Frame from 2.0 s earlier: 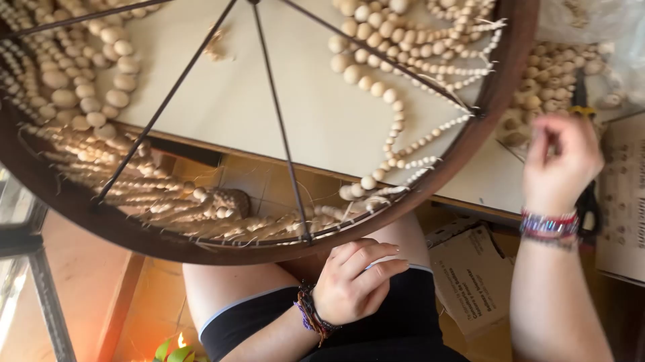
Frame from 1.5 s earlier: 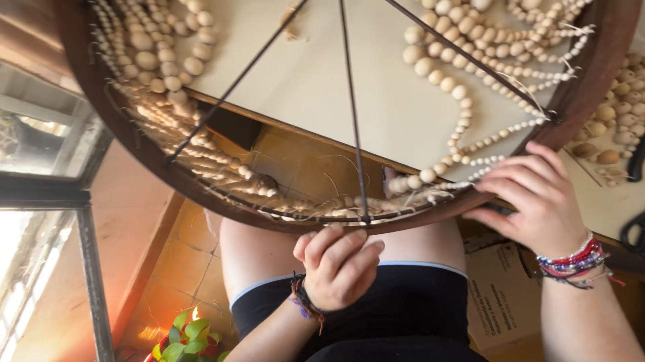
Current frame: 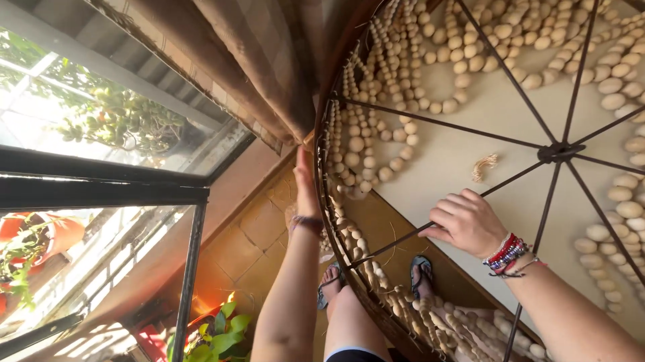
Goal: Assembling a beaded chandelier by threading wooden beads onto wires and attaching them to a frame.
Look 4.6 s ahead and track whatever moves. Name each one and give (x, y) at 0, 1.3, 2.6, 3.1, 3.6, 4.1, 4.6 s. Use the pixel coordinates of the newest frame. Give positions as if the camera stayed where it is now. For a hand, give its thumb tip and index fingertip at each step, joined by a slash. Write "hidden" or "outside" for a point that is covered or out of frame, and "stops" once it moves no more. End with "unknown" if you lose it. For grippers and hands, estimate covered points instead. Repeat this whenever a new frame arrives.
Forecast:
round wooden chandelier frame with metal spokes and bead strands: (557, 153) (549, 121) (539, 97) (592, 92) (559, 105) (549, 131) (579, 165)
left hand: (295, 164)/(299, 144) (293, 170)/(323, 156) (309, 161)/(310, 153) (470, 179)/(470, 146) (507, 156)/(485, 119) (482, 176)/(466, 140) (495, 198)/(493, 154)
right hand: (418, 238)/(438, 225) (399, 184)/(426, 177) (395, 134)/(409, 127) (623, 263)/(636, 252) (617, 314)/(621, 321) (578, 351)/outside outside

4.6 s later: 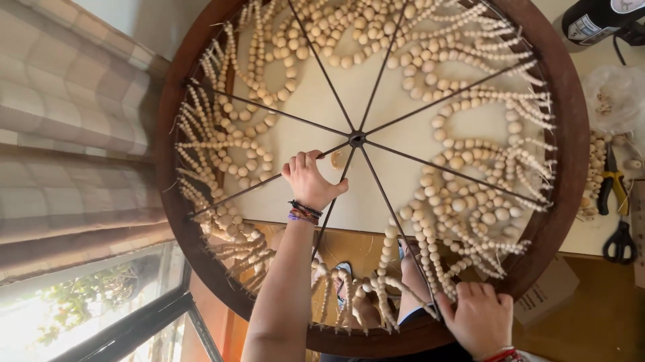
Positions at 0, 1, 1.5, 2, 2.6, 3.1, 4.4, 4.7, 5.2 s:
round wooden chandelier frame with metal spokes and bead strands: (357, 139) (364, 153) (369, 150) (376, 142) (389, 131) (380, 130) (373, 175) (370, 189) (370, 200)
left hand: (344, 181)/(320, 157) (352, 191)/(331, 158) (158, 234)/(179, 213) (187, 239)/(211, 223) (215, 217)/(217, 211) (211, 220)/(222, 219) (216, 231)/(221, 238) (227, 265)/(234, 257) (223, 284)/(226, 271)
right hand: (438, 293)/(463, 299) (428, 316)/(441, 312) (431, 316)/(453, 320) (452, 315)/(475, 323) (451, 301)/(475, 313) (444, 305)/(470, 313) (442, 305)/(443, 291) (449, 297)/(441, 292) (435, 321)/(427, 312)

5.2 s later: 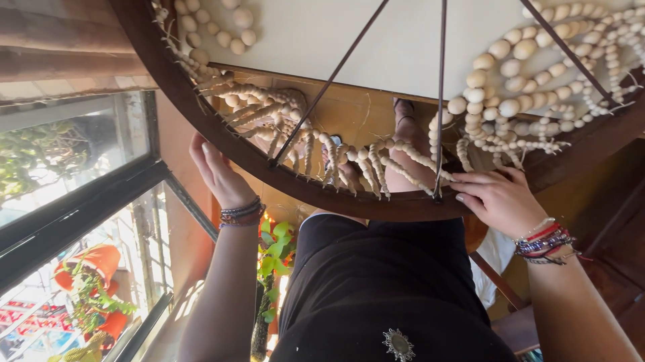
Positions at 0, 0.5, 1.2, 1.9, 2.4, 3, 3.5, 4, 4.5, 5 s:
round wooden chandelier frame with metal spokes and bead strands: (438, 25) (438, 8) (438, 8) outside outside outside outside outside outside outside
left hand: (205, 148)/(207, 132) (298, 163)/(304, 134) outside outside outside outside outside outside outside outside
right hand: (462, 198)/(452, 188) (465, 177)/(458, 160) outside outside outside outside outside outside outside outside

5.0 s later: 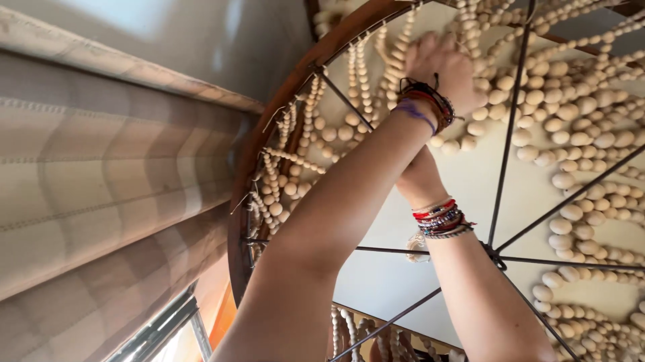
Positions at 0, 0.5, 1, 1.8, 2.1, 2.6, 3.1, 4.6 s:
round wooden chandelier frame with metal spokes and bead strands: (490, 256) (487, 259) (483, 251) (494, 247) (492, 247) (484, 242) (503, 266) (502, 249)
left hand: (472, 88)/(464, 71) (433, 120)/(423, 103) (366, 113)/(335, 104) (250, 238)/(201, 224) (244, 270)/(245, 243) (238, 265)/(251, 245) (394, 310)/(380, 282) outside
right hand: (392, 159)/(385, 157) (385, 148)/(381, 150) (384, 144)/(378, 140) (381, 132)/(381, 129) (381, 127)/(376, 131) (393, 140)/(386, 130) (603, 343)/(596, 330) outside

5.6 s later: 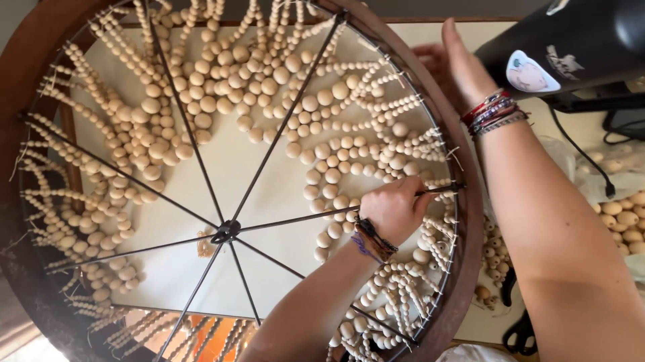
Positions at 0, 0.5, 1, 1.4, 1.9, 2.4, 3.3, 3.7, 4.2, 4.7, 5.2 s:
round wooden chandelier frame with metal spokes and bead strands: (228, 231) (228, 230) (233, 234) (231, 233) (231, 229) (219, 220) (214, 208) (283, 209) stops
left hand: (430, 191)/(417, 195) (431, 195)/(418, 192) (430, 198)/(419, 171) (424, 195)/(414, 192) (433, 188)/(421, 199) (421, 190)/(411, 183) (414, 183)/(405, 171) (355, 315)/(348, 285) outside outside outside

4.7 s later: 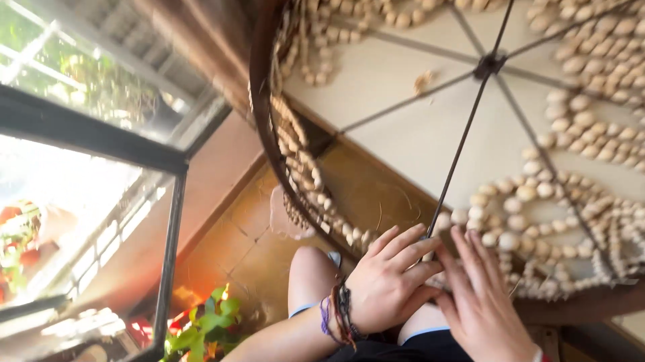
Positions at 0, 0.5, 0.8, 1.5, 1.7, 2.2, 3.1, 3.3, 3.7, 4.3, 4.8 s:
left hand: (439, 289)/(439, 267) outside/(429, 339) outside/(429, 357) (360, 219)/(350, 206) (367, 221)/(362, 221) (341, 244)/(348, 224) (334, 228)/(327, 214) (319, 225)/(316, 206) (317, 228)/(317, 214) (320, 217)/(313, 202) (333, 213)/(327, 201)
right hand: (435, 294)/(438, 247) (453, 359)/(461, 317) outside/(452, 331) (388, 293)/(386, 278) (386, 271)/(392, 255) (378, 271)/(382, 250) (358, 278)/(359, 264) (359, 276)/(359, 267) (358, 286)/(359, 271) (381, 282)/(381, 268) (389, 291)/(387, 274)

